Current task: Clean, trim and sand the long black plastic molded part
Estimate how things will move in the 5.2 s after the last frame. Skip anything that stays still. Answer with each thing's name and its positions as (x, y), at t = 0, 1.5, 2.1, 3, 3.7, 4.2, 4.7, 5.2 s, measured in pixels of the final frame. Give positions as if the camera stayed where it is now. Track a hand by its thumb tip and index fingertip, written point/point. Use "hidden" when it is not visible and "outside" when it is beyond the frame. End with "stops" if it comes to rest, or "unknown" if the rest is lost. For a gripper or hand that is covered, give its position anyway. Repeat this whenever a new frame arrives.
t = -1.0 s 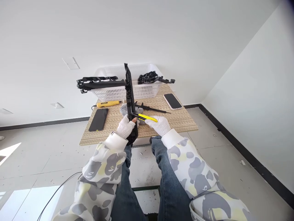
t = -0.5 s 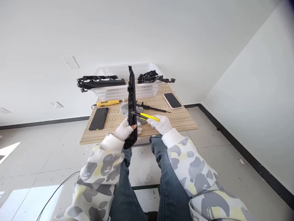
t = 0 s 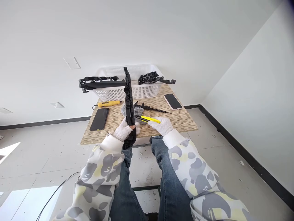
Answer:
long black plastic molded part: (130, 106) (128, 103) (128, 103) (125, 99) (119, 98) (118, 95) (126, 97) (131, 89)
left hand: (137, 125)/(133, 119) (134, 126)/(133, 115) (134, 126)/(131, 114) (132, 118)/(132, 120) (131, 128)/(121, 118) (129, 124)/(123, 116) (121, 117)/(120, 115) (127, 117)/(126, 118)
right hand: (147, 123)/(149, 123) (148, 123)/(149, 123) (149, 123)/(149, 123) (150, 120)/(152, 123) (150, 121)/(152, 123) (150, 116)/(151, 119) (147, 120)/(150, 121) (147, 118)/(149, 120)

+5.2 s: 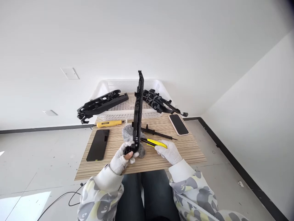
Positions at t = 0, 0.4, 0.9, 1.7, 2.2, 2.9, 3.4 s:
yellow utility knife: (155, 143) (153, 149) (154, 148) (152, 152) (155, 149) (154, 146) (156, 143)
left hand: (133, 152)/(130, 146) (133, 153)/(130, 144) (141, 156)/(135, 144) stops
right hand: (154, 147)/(155, 147) (152, 154)/(151, 151) (151, 154)/(150, 150) (151, 156)/(150, 152) (153, 152)/(152, 150) (152, 149)/(151, 148) (154, 146)/(153, 146)

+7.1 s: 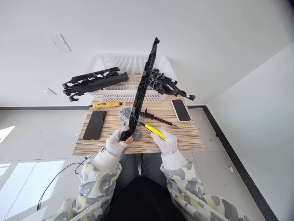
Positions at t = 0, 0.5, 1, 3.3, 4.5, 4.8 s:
long black plastic molded part: (140, 92) (136, 92) (135, 92) (129, 105) (121, 93) (123, 93)
yellow utility knife: (153, 131) (155, 130) (157, 129) (163, 125) stops
whitish rectangular sanding block: hidden hidden hidden hidden (144, 114) (138, 131)
right hand: (150, 135)/(151, 129) (153, 133)/(152, 132) (155, 131)/(154, 131) (129, 139)/(127, 127) (144, 119)/(149, 106) (140, 132)/(140, 122)

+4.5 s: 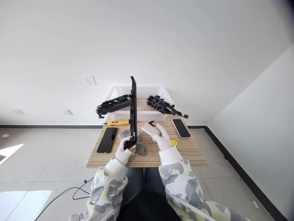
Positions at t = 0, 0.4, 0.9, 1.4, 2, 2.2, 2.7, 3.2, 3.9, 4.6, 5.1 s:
long black plastic molded part: (134, 113) (135, 113) (137, 113) (139, 114) (139, 114) (139, 115) (140, 113) (141, 113) stops
whitish rectangular sanding block: (151, 130) (146, 145) (149, 141) (144, 148) (139, 150) (143, 146) (143, 146) (145, 145) (147, 143) (147, 142) (146, 144)
left hand: (136, 145)/(129, 140) (138, 149)/(132, 142) (139, 150)/(134, 143) (139, 153)/(136, 142) unknown
right hand: (151, 133)/(155, 123) (148, 145)/(147, 137) (151, 144)/(153, 134) (146, 145)/(149, 137) (146, 144)/(148, 138) (148, 143)/(151, 136) (147, 144)/(149, 137) (147, 145)/(148, 138) (147, 145)/(149, 137) (149, 143)/(150, 139) (147, 144)/(147, 140)

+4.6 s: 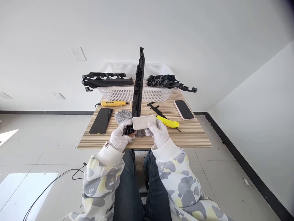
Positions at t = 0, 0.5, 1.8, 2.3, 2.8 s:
whitish rectangular sanding block: (144, 122) (143, 125) (140, 128) hidden hidden

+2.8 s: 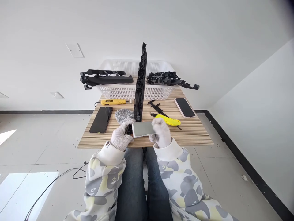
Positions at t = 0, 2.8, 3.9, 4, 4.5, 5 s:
long black plastic molded part: (140, 88) (139, 90) (131, 93) (132, 93) (132, 96) (121, 100)
whitish rectangular sanding block: hidden (140, 130) (145, 117) (146, 119) (140, 121) (137, 121)
left hand: (137, 135)/(134, 123) (137, 132)/(131, 126) (137, 130)/(133, 127) (136, 130)/(133, 126) (137, 131)/(134, 135) (129, 118)/(128, 124)

